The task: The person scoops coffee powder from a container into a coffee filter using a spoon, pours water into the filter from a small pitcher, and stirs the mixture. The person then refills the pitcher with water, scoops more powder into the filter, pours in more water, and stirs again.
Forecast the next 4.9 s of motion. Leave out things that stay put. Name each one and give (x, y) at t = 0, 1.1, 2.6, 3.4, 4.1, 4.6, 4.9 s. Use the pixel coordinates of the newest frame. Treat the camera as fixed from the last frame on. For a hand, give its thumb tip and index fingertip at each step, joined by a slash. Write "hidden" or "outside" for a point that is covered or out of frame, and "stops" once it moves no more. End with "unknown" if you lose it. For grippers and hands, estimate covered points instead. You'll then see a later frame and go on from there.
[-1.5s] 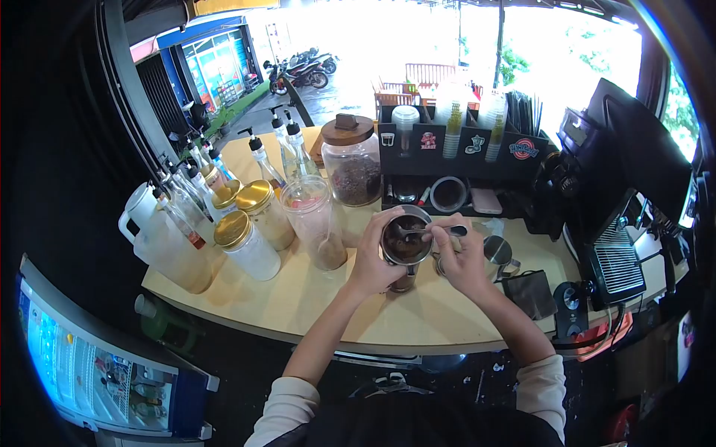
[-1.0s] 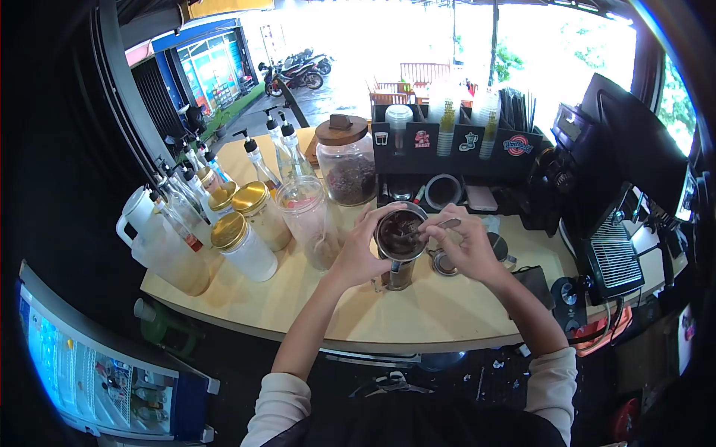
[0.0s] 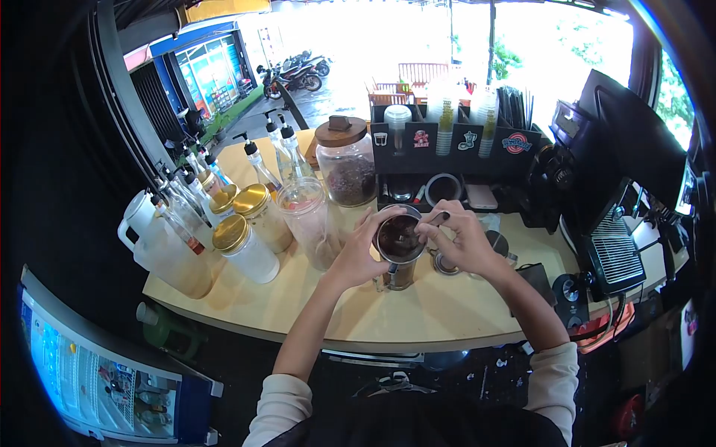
left hand: (394, 261)/(401, 209) (393, 258)/(398, 209) (403, 255)/(390, 207) (409, 258)/(389, 207) (401, 257)/(392, 210) (400, 256)/(389, 208) (399, 254)/(386, 206)

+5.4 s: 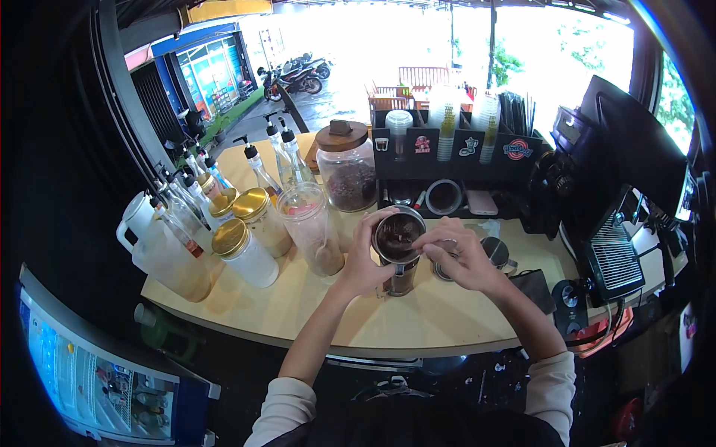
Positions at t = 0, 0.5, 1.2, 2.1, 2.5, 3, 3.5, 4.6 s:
metal spoon: (424, 244) (430, 230) (421, 224) (423, 225) (415, 224) (382, 216) (381, 214) (373, 210)
small steel pitcher: (492, 255) (492, 255) (492, 255) (492, 255) (492, 255) (491, 261) (491, 246) (431, 201)
left hand: (401, 260)/(390, 213) (396, 262)/(399, 214) (400, 264)/(397, 213) (382, 263)/(368, 213) (405, 230)/(406, 222) (387, 219)/(389, 215) (380, 209)/(381, 201) (371, 204)/(372, 191)
right hand: (428, 247)/(419, 243) (432, 235)/(427, 234) (420, 235)/(415, 235) (423, 224)/(423, 225) (427, 233)/(426, 218) (508, 267)/(509, 270) (513, 237)/(515, 246) (445, 186)/(460, 187)

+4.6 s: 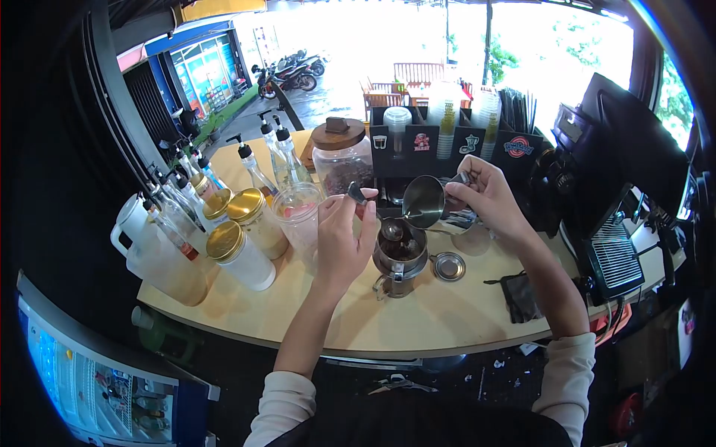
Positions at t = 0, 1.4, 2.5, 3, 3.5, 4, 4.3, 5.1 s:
metal spoon: (374, 212) (352, 210) (372, 221) (387, 228) (386, 230) (407, 227) (418, 247) (428, 232)
small steel pitcher: (436, 205) (432, 197) (480, 219) (492, 259) (494, 264) (506, 270) stops
left hand: (371, 206)/(372, 192) (351, 206)/(352, 191) (370, 216)/(373, 205) (382, 222)/(383, 217) (384, 226)/(386, 219) (408, 239)/(412, 230) (385, 264)/(379, 220) (397, 265)/(403, 208)
right hand: (448, 187)/(464, 187) (442, 178)/(460, 178) (495, 197)/(505, 200) (511, 248)/(520, 253) (513, 255)/(517, 258) (420, 241)/(409, 217) (421, 253)/(416, 242) (439, 235)/(430, 233)

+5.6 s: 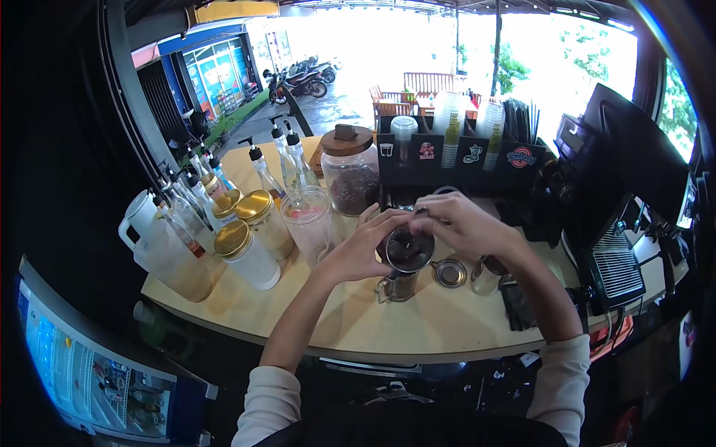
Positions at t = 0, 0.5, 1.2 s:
steel coffee drip filter: (407, 247) (399, 237) (399, 235)
metal spoon: (414, 226) (406, 219) (479, 215)
left hand: (396, 271)/(411, 218) (395, 264)/(402, 207) (406, 260)/(395, 207)
right hand: (418, 229)/(413, 226) (406, 211)/(407, 220) (514, 212)/(502, 209)

